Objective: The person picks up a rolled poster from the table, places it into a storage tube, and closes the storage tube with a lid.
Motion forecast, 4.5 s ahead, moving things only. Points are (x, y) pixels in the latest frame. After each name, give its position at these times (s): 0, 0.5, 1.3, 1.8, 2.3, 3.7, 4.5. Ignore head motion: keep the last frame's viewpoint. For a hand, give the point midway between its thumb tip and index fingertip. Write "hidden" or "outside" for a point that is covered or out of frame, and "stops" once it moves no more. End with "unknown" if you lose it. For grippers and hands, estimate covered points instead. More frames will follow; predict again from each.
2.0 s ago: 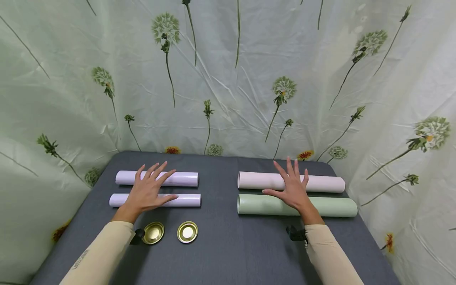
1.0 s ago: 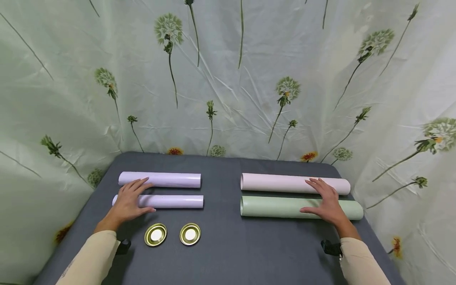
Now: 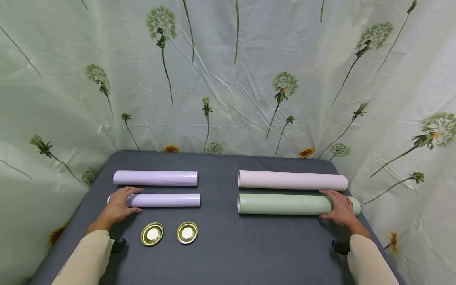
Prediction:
rolled lavender poster: (155, 200) (155, 200) (154, 200) (153, 198) (154, 193) (157, 193) (163, 192)
light green storage tube: (299, 204) (299, 204) (299, 204) (299, 204) (299, 204) (295, 196) (290, 192)
left hand: (138, 203) (139, 204) (138, 203) (137, 201) (136, 196) (136, 195) (140, 193)
right hand: (320, 206) (319, 208) (319, 208) (319, 208) (319, 208) (319, 200) (314, 195)

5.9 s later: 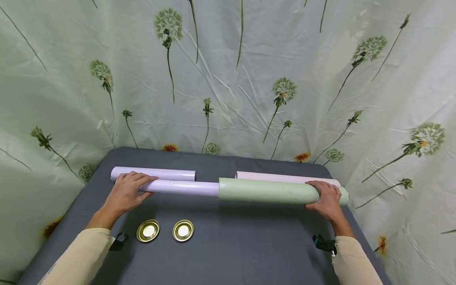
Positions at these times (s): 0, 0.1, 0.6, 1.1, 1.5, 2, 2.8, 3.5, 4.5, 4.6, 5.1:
rolled lavender poster: (172, 188) (173, 188) (177, 186) (183, 186) (188, 187) (193, 187) (198, 188) (201, 189) (200, 192) (201, 191) (197, 188)
light green storage tube: (284, 192) (284, 192) (284, 192) (285, 191) (283, 191) (282, 190) (277, 190) (274, 190) stops
left hand: (151, 188) (151, 188) (154, 186) (161, 187) (166, 187) (174, 188) (182, 188) (191, 190) (200, 192) (200, 191) (196, 187)
right hand: (306, 196) (306, 196) (306, 195) (307, 195) (305, 195) (304, 194) (299, 193) (297, 192) stops

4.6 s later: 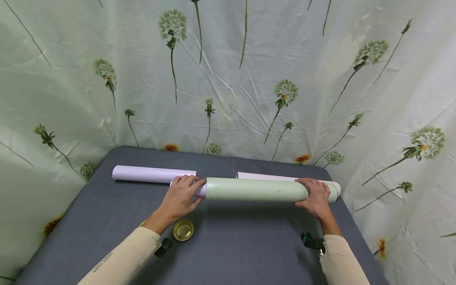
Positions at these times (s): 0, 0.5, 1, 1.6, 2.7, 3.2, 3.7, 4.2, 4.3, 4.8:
rolled lavender poster: (202, 191) (199, 188) (191, 187) (191, 187) (196, 189) (197, 190) (200, 189) (203, 189) (203, 189) hidden
left hand: (202, 191) (197, 187) (171, 179) (169, 184) (180, 187) (185, 189) (190, 188) (197, 187) (198, 187) (203, 188)

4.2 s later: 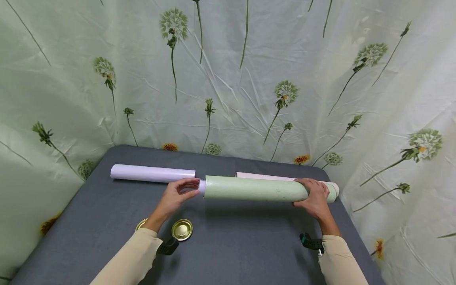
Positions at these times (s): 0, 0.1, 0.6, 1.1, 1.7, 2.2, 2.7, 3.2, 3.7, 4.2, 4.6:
round gold lid: (182, 230) (182, 230) (182, 230) (182, 230) (182, 230) (182, 230) (182, 230) (182, 230) (183, 225) (183, 219) (185, 214)
left hand: (196, 187) (197, 187) (202, 188) (204, 188) (194, 193) (188, 216) (183, 231) (183, 233) (183, 230) (183, 221) (184, 216)

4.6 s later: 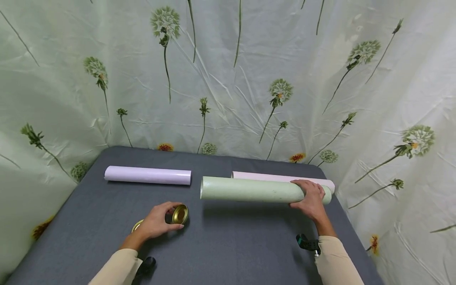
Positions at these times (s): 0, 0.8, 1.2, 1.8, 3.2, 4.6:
round gold lid: (180, 215) (183, 210) (184, 206) (187, 196) (198, 186) (199, 188)
left hand: (180, 217) (183, 211) (184, 207) (188, 198) (196, 187) (197, 187)

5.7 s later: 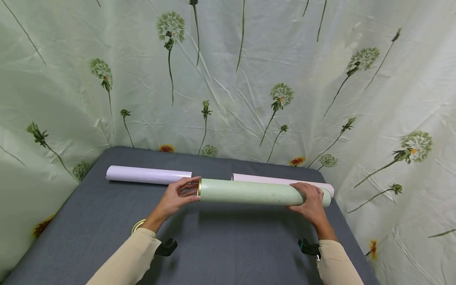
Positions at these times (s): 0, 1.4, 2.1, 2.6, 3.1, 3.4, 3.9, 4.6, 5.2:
light green storage tube: (266, 193) (264, 194) (263, 195) (264, 196) (263, 196) (263, 195) (261, 195) (258, 195) (244, 196)
left hand: (197, 189) (197, 188) (196, 189) (199, 192) (206, 193) (209, 193) (216, 194) (212, 194) (199, 195)
right hand: (288, 198) (284, 199) (283, 200) (284, 201) (285, 200) (285, 200) (282, 200) (279, 200) (264, 201)

